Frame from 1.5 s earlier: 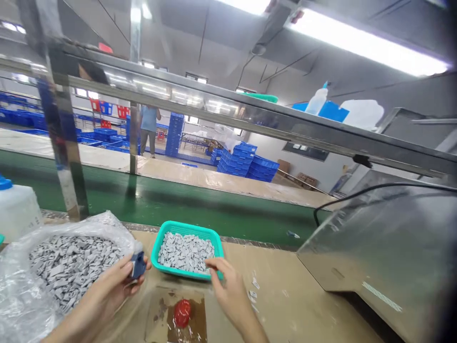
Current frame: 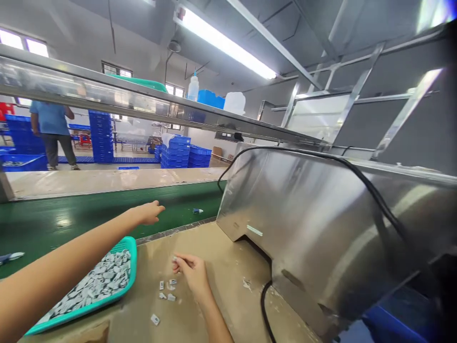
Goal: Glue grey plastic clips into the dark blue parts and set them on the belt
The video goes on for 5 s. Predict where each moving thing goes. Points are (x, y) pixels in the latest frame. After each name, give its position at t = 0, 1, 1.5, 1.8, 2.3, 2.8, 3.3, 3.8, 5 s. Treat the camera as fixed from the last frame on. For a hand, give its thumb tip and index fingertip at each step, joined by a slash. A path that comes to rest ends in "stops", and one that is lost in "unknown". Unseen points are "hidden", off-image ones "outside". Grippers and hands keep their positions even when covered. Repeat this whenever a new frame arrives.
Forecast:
dark blue part with grey tip: (198, 211) hidden hidden hidden outside outside outside outside outside
small grey plastic clip: (174, 259) (199, 265) outside outside outside outside (85, 342) outside outside
left hand: (158, 220)/(163, 211) (204, 226)/(209, 226) unknown
right hand: (176, 256)/(171, 256) (194, 262)/(201, 264) outside/(138, 340) unknown

